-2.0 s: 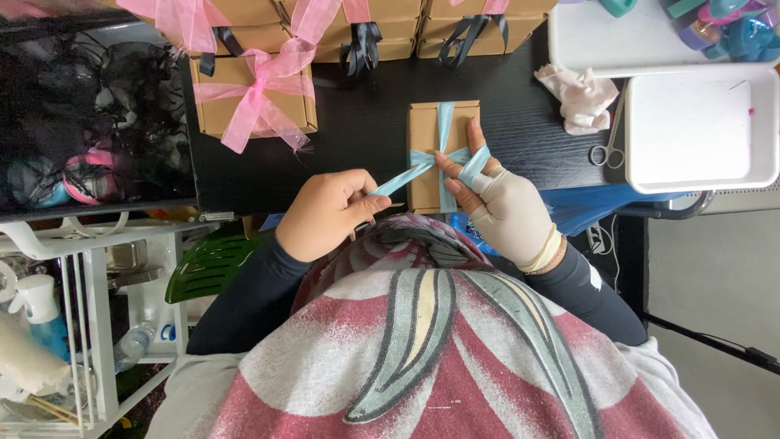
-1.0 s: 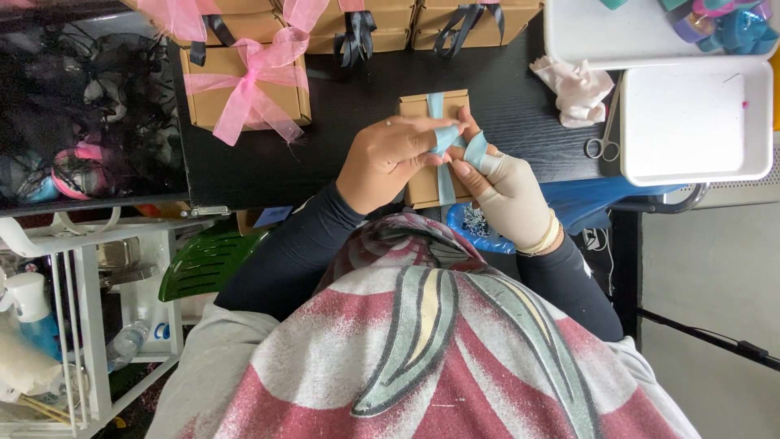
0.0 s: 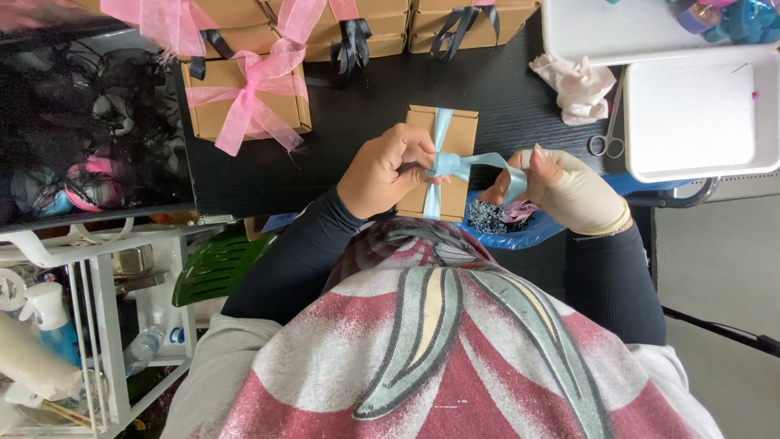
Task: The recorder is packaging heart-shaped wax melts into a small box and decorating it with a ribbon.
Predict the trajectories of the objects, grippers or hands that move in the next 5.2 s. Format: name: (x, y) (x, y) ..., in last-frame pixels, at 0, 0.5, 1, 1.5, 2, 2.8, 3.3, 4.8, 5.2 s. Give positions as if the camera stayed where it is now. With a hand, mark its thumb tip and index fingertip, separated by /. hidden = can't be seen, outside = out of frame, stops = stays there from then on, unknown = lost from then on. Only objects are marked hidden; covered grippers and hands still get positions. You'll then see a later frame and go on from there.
small closed cardboard gift box: (436, 163) (441, 168) (405, 170) (422, 168) (425, 173) (430, 180) (437, 180) (415, 169) (401, 172)
light blue satin ribbon: (451, 165) (453, 177) (418, 175) (434, 181) (431, 185) (436, 190) (442, 185) (416, 171) (400, 174)
left hand: (429, 167)/(426, 149) (436, 183)/(453, 129) (448, 176)/(439, 84) (434, 165)/(445, 162) (439, 181)/(443, 180) (446, 188)/(439, 110) (432, 189)/(422, 118) (379, 170)/(367, 145) (372, 174)/(361, 152)
right hand: (540, 151)/(505, 177) (505, 151)/(480, 161) (423, 202)/(449, 207) (464, 184)/(477, 181) (464, 158)/(481, 152) (452, 203)/(465, 160) (476, 173)/(480, 178) (476, 166)/(494, 159) (488, 153)/(502, 137)

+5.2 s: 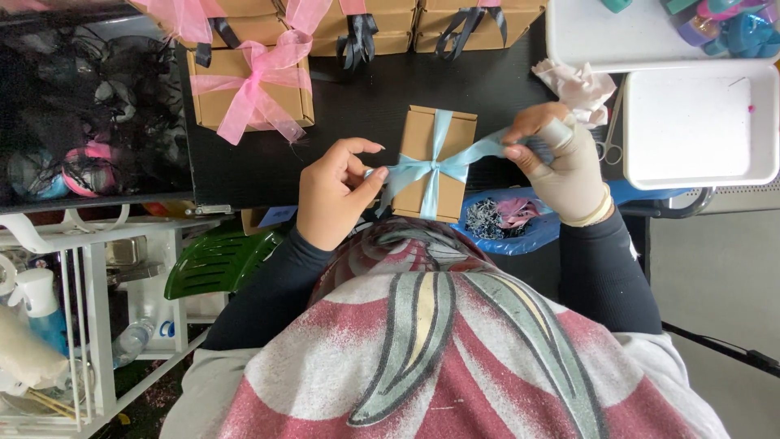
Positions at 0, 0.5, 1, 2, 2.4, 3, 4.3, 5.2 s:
small closed cardboard gift box: (435, 163) (413, 164) (356, 112) (356, 102) stops
light blue satin ribbon: (435, 166) (431, 170) (378, 109) (353, 140) stops
open cardboard box with flap lid: hidden hidden hidden hidden hidden (375, 192) (447, 150) (425, 124)
left hand: (383, 171)/(373, 149) (400, 219)/(402, 207) (316, 201)/(315, 193) (330, 189)/(314, 178) (317, 171)/(291, 163) (329, 180)/(297, 174) (398, 160)/(418, 131) (497, 266)/(503, 259)
right hand: (500, 153)/(515, 139) (421, 223)/(430, 121) (389, 159)/(367, 89) (473, 170)/(485, 142) (475, 188)/(482, 160) (449, 211)/(444, 208) (482, 148)/(520, 97) (491, 256)/(489, 221)

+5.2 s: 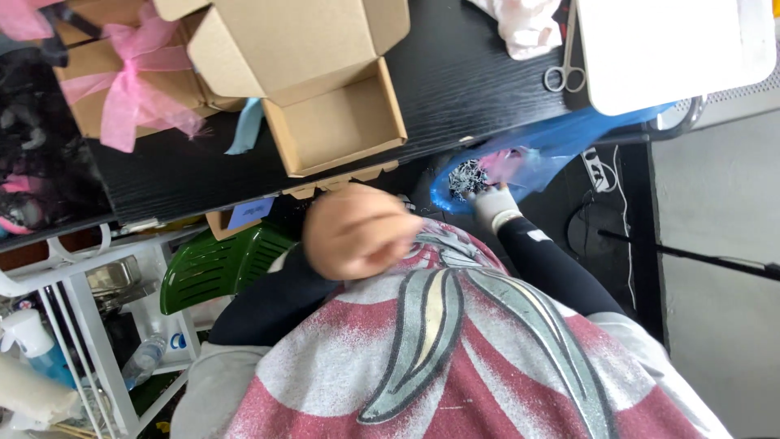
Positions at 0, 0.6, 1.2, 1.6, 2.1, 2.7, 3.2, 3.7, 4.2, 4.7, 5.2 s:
bunch of black and white shredded paper: (467, 179) (467, 179) (461, 168) (457, 160) (468, 151) (483, 156) (460, 161) (439, 156) (470, 154) (418, 178) (473, 196)
blue plastic bag: (518, 165) (531, 157) (518, 165) (521, 156) (515, 146) (528, 146) (516, 150) (503, 154) (503, 145) (492, 156) (457, 161)
left hand: (415, 232)/(415, 223) (428, 180)/(431, 164) (421, 202)/(436, 165) (416, 182)/(417, 153) (421, 181)/(422, 149) (420, 178)/(421, 152) (433, 180)/(422, 150) (420, 173)/(422, 172) (408, 182)/(421, 149) (398, 189)/(408, 151) (391, 198)/(401, 160)
right hand: (471, 223)/(462, 188) (465, 222)/(458, 197) (439, 196)/(443, 186) (458, 176)/(460, 146) (476, 153)/(464, 134) (486, 154)/(484, 140) (475, 147)/(460, 139) (427, 170)/(416, 154) (467, 129)/(462, 134) (423, 189)/(407, 164) (474, 204)/(446, 192)

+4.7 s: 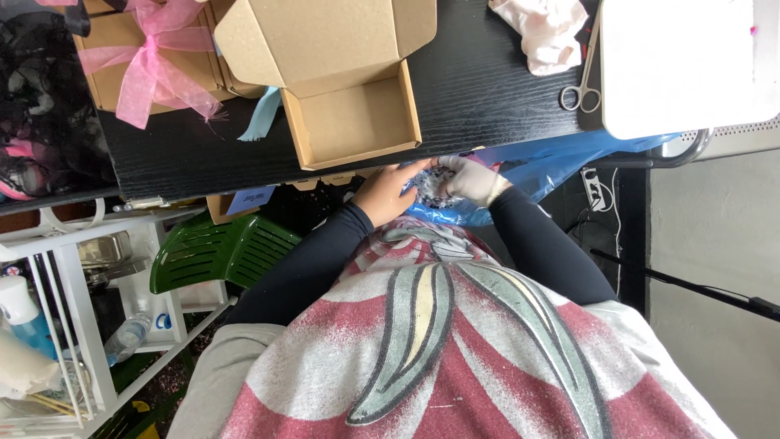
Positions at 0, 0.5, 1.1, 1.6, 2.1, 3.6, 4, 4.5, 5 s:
bunch of black and white shredded paper: (434, 184) (499, 208) (400, 229) (297, 128) (359, 148) (361, 131) (361, 122) (361, 110) (352, 108)
blue plastic bag: (518, 171) (484, 174) (481, 193) stops
left hand: (416, 193)/(430, 157) (408, 201)/(421, 165) (342, 187)/(392, 166) (325, 97)/(381, 105) (348, 106)/(407, 76) (343, 85)/(394, 60) (345, 91)/(386, 44) (391, 141)/(386, 44) (359, 178)/(337, 135)
right hand: (438, 195)/(424, 169) (502, 217)/(476, 202) (401, 239)/(388, 197) (364, 184)/(323, 137) (363, 142)/(333, 101) (350, 125)/(338, 71) (344, 232)/(307, 114) (399, 152)/(410, 114) (375, 203)/(363, 117)

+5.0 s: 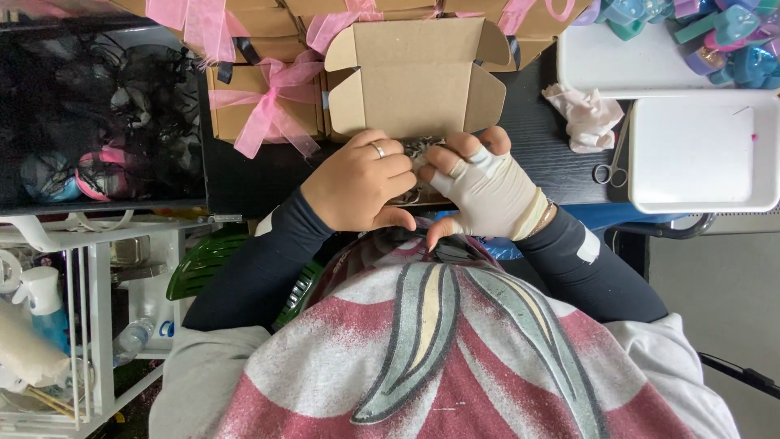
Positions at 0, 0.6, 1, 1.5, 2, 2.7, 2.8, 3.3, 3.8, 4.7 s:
open cardboard box with flap lid: (416, 134) (416, 134) (412, 141) (418, 140) (418, 136) (418, 139) (420, 139) (431, 137) (435, 132) (437, 132)
bunch of black and white shredded paper: (418, 165) (425, 169) (414, 177) (413, 177) (423, 171) (418, 175) (421, 174) (428, 172) (447, 166) (436, 160)
crumpled white tissue: (586, 117) (586, 117) (586, 117) (586, 117) (586, 117) (586, 117) (586, 117) (586, 117) (571, 112) hidden
left hand: (422, 227)/(401, 185) (416, 237)/(413, 179) (406, 231)/(370, 189) (410, 228)/(382, 192) (413, 200)/(411, 183) (401, 229)/(398, 199) (400, 225)/(398, 194) (409, 214)/(389, 190) (435, 210)/(439, 189) (429, 204)/(422, 172)
right hand: (427, 247)/(424, 171) (435, 236)/(440, 170) (446, 233)/(453, 180) (428, 248)/(436, 195) (429, 234)/(441, 191) (440, 228)/(461, 184) (440, 230)/(458, 187) (444, 237)/(463, 181) (559, 145)/(575, 136) (595, 25)/outside

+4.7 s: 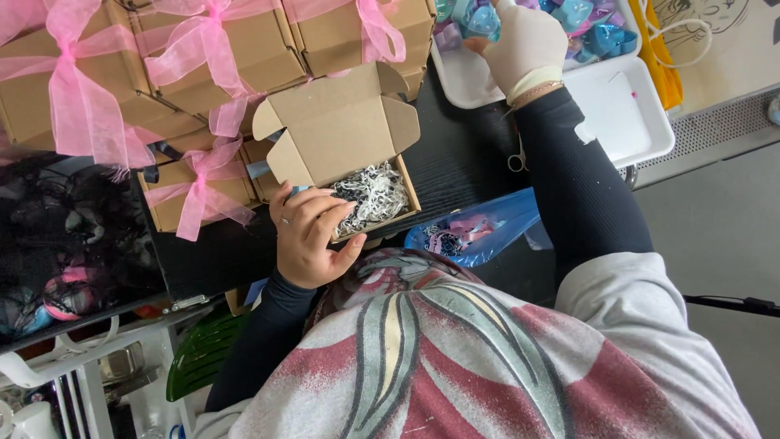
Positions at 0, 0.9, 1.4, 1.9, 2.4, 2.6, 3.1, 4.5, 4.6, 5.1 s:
blue heart-shaped wax melt: (484, 22) (389, 232) (374, 235) (359, 230) (324, 218) (340, 230) (353, 245) (388, 237) (394, 237) (389, 224)
crumpled white tissue: hidden hidden (379, 184) (360, 221) (356, 280) (382, 240) hidden (561, 141) (582, 137) (531, 136)
left hand: (365, 232)/(350, 206) (377, 238)/(386, 198) (364, 254)/(357, 199) (362, 251)/(345, 190) (335, 241)/(314, 197) (348, 254)/(325, 208) (372, 268)/(346, 217) (395, 264)/(383, 213) (401, 264)/(390, 213) (383, 246)/(377, 190)
right hand: (467, 39)/outside (400, 252)/(376, 216) (407, 191)/(398, 163) (376, 238)/(374, 211) (390, 259)/(375, 258) (414, 237)/(400, 232) (391, 250)/(370, 239) (540, 125)/(549, 123) (559, 122)/(568, 117) (528, 144)/(535, 117)

